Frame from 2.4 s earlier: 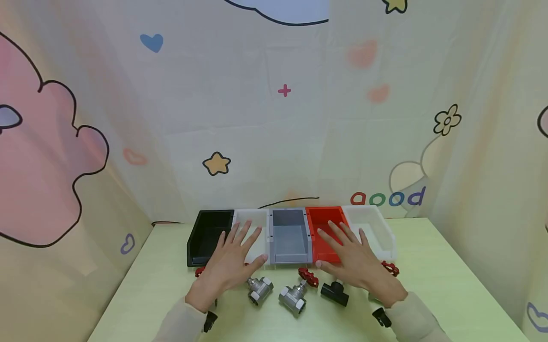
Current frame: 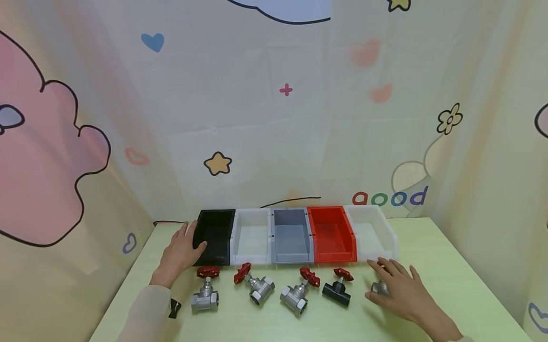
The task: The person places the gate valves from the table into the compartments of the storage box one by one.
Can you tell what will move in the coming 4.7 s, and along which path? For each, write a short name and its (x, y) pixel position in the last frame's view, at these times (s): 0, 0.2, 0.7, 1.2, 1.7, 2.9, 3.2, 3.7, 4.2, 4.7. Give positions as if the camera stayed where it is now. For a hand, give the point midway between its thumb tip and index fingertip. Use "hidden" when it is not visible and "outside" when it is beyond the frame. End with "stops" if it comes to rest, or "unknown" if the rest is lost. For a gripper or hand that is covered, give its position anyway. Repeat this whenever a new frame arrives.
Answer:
silver gate valve with red handwheel: (383, 285) (383, 285) (383, 285) (383, 285) (383, 285) (385, 284) (385, 284) (384, 284) (385, 281) (385, 273)
right hand: (363, 271) (364, 272) (369, 275) (372, 280) (371, 284) (371, 285) (371, 284) (372, 285) (372, 283) (372, 276)

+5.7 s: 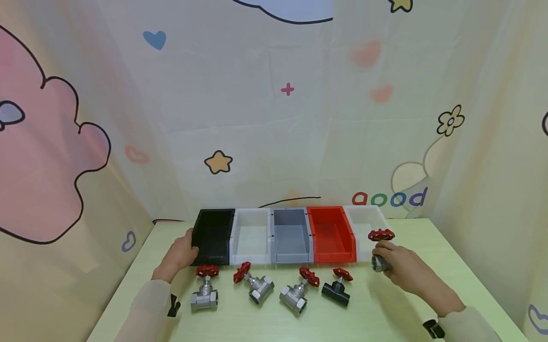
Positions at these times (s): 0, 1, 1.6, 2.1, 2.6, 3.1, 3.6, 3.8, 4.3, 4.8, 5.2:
silver gate valve with red handwheel: (382, 253) (378, 240) (375, 232) (371, 229) (370, 228) (369, 232) (367, 233) stops
right hand: (373, 257) (372, 245) (369, 238) (365, 233) (363, 232) (361, 235) stops

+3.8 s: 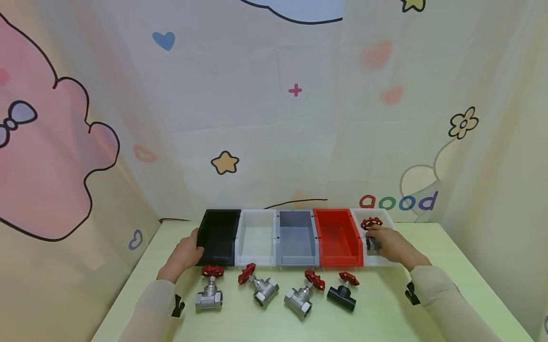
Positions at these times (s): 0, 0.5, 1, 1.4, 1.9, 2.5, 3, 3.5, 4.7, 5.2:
right hand: (366, 239) (367, 240) (366, 242) (366, 241) (366, 240) (366, 237) (364, 234) (364, 234) (355, 249) (350, 258)

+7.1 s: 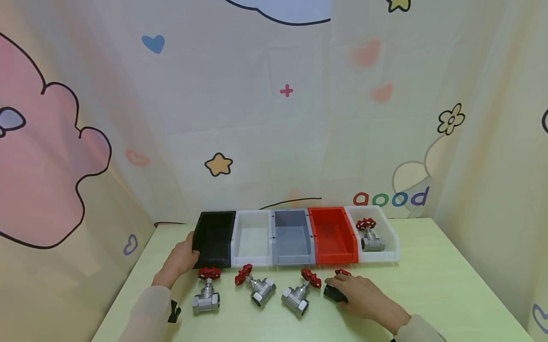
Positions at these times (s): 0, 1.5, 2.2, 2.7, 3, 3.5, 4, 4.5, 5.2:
black gate valve with red handwheel: (338, 289) (339, 289) (344, 278) (346, 271) (347, 266) (347, 257) (347, 249) (345, 244) (343, 238)
right hand: (330, 287) (331, 286) (334, 276) (336, 270) (337, 266) (338, 258) (340, 252) (340, 247) (338, 241)

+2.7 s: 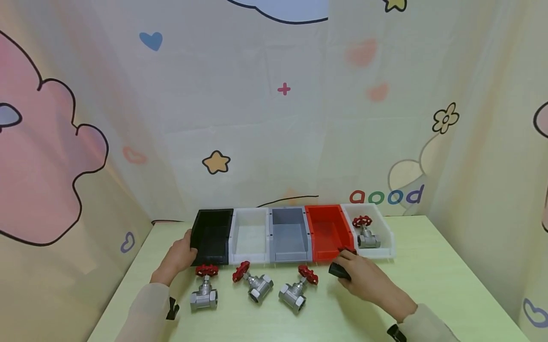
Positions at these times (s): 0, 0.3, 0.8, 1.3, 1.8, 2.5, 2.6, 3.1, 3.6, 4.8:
black gate valve with red handwheel: (342, 267) (343, 262) (343, 253) (343, 246) (342, 241) (340, 235) (339, 234) (337, 230) (333, 229) (328, 234)
right hand: (333, 266) (334, 263) (335, 255) (336, 249) (337, 244) (334, 238) (334, 237) (332, 234) (328, 232) (324, 235)

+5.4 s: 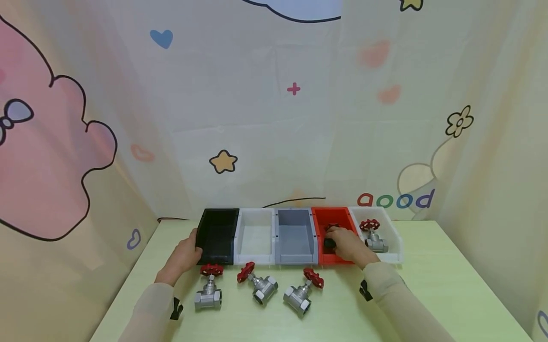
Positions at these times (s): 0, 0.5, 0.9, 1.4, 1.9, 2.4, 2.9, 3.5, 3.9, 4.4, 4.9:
right hand: (329, 238) (329, 239) (328, 239) (328, 239) (330, 236) (331, 233) (330, 234) (327, 240) (323, 245) (313, 255) (305, 267)

